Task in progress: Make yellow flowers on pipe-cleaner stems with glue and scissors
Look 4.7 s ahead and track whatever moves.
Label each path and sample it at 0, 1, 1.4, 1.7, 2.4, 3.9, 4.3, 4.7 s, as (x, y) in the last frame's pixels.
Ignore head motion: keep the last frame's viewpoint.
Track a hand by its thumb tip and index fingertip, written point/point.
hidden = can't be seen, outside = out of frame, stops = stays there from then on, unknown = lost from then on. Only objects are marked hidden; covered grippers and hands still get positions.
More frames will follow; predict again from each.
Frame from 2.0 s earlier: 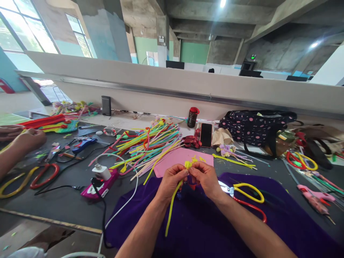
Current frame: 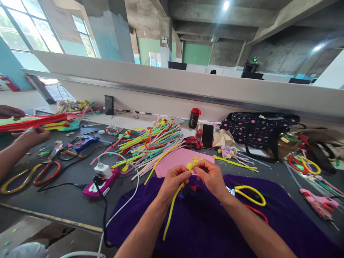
yellow pipe-cleaner flower with stem: (176, 194) (180, 193) (177, 192) (177, 192) (172, 196) (178, 196) (175, 199) (174, 201)
left hand: (191, 172)/(188, 175) (188, 171)/(189, 173) (185, 169)/(184, 171) (185, 169)/(183, 171) (185, 171)/(186, 173) (192, 176)/(192, 180) stops
right hand: (194, 168)/(195, 171) (198, 165)/(191, 168) (202, 159)/(198, 159) (197, 165)/(193, 164) (220, 159)/(221, 163) (200, 171)/(197, 164) (197, 173)/(197, 170) (199, 172)/(197, 172)

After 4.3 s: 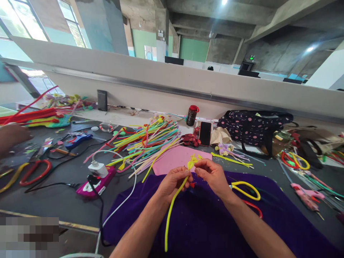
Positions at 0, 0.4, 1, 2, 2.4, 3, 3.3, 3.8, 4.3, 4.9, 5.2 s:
yellow pipe-cleaner flower with stem: (175, 196) (173, 199) (170, 200) (177, 194) (180, 194) (185, 195) (185, 195) (176, 193) (175, 194) (174, 193) (177, 189)
left hand: (190, 172)/(189, 177) (192, 174)/(190, 178) (188, 171)/(190, 178) (186, 170)/(187, 175) (188, 172)/(188, 176) (192, 175)/(188, 174) (192, 174)/(189, 175) (184, 168)/(183, 174) (182, 168)/(181, 172) (180, 166)/(179, 170) (182, 166)/(181, 168)
right hand: (196, 170)/(196, 167) (198, 170)/(196, 169) (202, 167)/(206, 172) (201, 164)/(202, 167) (199, 169)/(199, 169) (195, 172)/(193, 170) (196, 171)/(193, 171) (203, 168)/(203, 170) (189, 196)/(191, 188) (193, 191)/(195, 184) (189, 194)/(191, 184)

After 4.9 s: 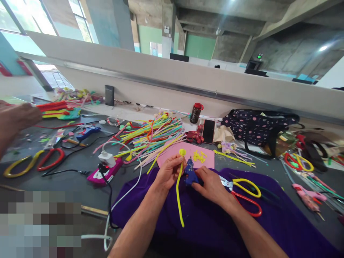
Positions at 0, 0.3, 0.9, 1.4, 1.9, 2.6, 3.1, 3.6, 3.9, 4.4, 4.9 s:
yellow pipe-cleaner flower with stem: (178, 183) (180, 179) (182, 182) (182, 184) (183, 187) (183, 181) (183, 181) (180, 178) (182, 173) stops
scissors with red and yellow handles: (238, 188) (238, 188) (235, 186) (243, 188) (211, 150) (208, 149) (209, 151) (210, 151) (195, 166) stops
left hand: (184, 159)/(183, 162) (185, 159)/(185, 160) (187, 160)/(186, 163) (185, 160)/(185, 162) (191, 165)/(193, 166) (193, 165)/(191, 166) (194, 165)/(191, 165) (188, 161)/(186, 162) (183, 159)/(182, 158) stops
right hand: (195, 184)/(197, 177) (191, 186)/(193, 177) (245, 191)/(238, 182) (248, 193)/(243, 170) (201, 160)/(205, 144) (198, 162)/(205, 146) (198, 161)/(205, 147) (198, 161)/(204, 147) (190, 176)/(194, 154) (191, 177)/(192, 154) (191, 177)/(191, 156)

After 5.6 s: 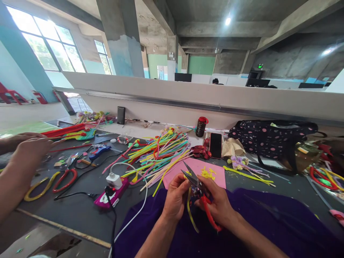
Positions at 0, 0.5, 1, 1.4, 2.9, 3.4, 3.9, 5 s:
yellow pipe-cleaner flower with stem: (189, 199) (188, 197) (187, 196) (197, 202) (198, 204) (201, 205) stops
scissors with red and yellow handles: (202, 192) (202, 192) (206, 191) (212, 182) (214, 197) (212, 199) stops
left hand: (190, 182)/(189, 177) (190, 181)/(188, 180) (188, 179)/(189, 177) (191, 181)/(193, 177) (197, 185)/(198, 185) (200, 188)/(201, 186) stops
right hand: (199, 202)/(197, 179) (199, 202)/(198, 180) (200, 199)/(200, 179) (201, 191)/(203, 175) (208, 207)/(209, 185) stops

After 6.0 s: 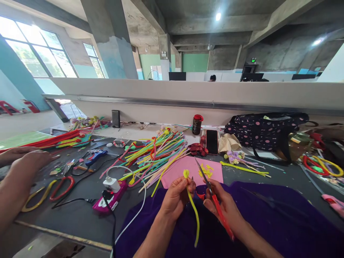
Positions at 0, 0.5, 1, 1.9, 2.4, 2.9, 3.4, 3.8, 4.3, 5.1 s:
yellow pipe-cleaner flower with stem: (193, 204) (190, 210) (195, 204) (197, 203) (191, 213) (196, 212) (197, 212) (197, 212) (197, 213) (192, 207)
scissors with red and yellow handles: (212, 193) (212, 193) (213, 193) (209, 194) (241, 194) (251, 202) (257, 202) (252, 210) (251, 212) (244, 212)
left hand: (188, 180)/(190, 185) (188, 180)/(192, 184) (191, 183)/(192, 185) (191, 180)/(193, 182) (193, 185)/(196, 188) (198, 183)/(199, 186) (199, 184)/(201, 187) (199, 184)/(200, 187) (199, 184)/(200, 189) (195, 182)/(197, 186)
right hand: (205, 200)/(205, 183) (205, 200)/(204, 183) (206, 199)/(205, 183) (205, 199)/(206, 182) (240, 199)/(240, 183) (251, 208)/(246, 190) (256, 205)/(254, 190) (253, 216)/(246, 198) (257, 217)/(247, 198) (201, 178)/(199, 170)

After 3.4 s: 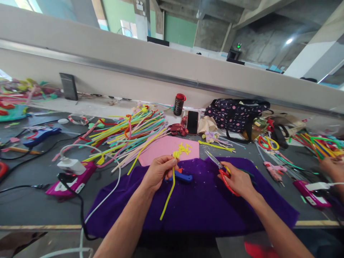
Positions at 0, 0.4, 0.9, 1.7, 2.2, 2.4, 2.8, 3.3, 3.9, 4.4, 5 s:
yellow pipe-cleaner flower with stem: (174, 185) (173, 185) (173, 186) (169, 181) (169, 180) (168, 180) (165, 180) (163, 181) (155, 185) (162, 181) (170, 174)
scissors with red and yellow handles: (224, 171) (219, 178) (218, 179) stops
left hand: (177, 161)/(179, 163) (176, 161)/(178, 164) (176, 161)/(178, 165) (173, 160)/(175, 163) (173, 161)/(172, 161) (172, 160)/(171, 162) (173, 160)/(170, 162) (174, 160)/(171, 163) (169, 160)/(166, 160) (171, 156)/(167, 159) (172, 154)/(171, 154)
right hand: (222, 174)/(222, 163) (219, 182)/(215, 170) (221, 183)/(216, 170) (179, 156)/(178, 148) (176, 156)/(176, 147) (175, 157)/(176, 148) (175, 157)/(176, 148) (174, 157)/(175, 149) (171, 163)/(171, 155) (173, 161)/(173, 159) (171, 161)/(173, 164)

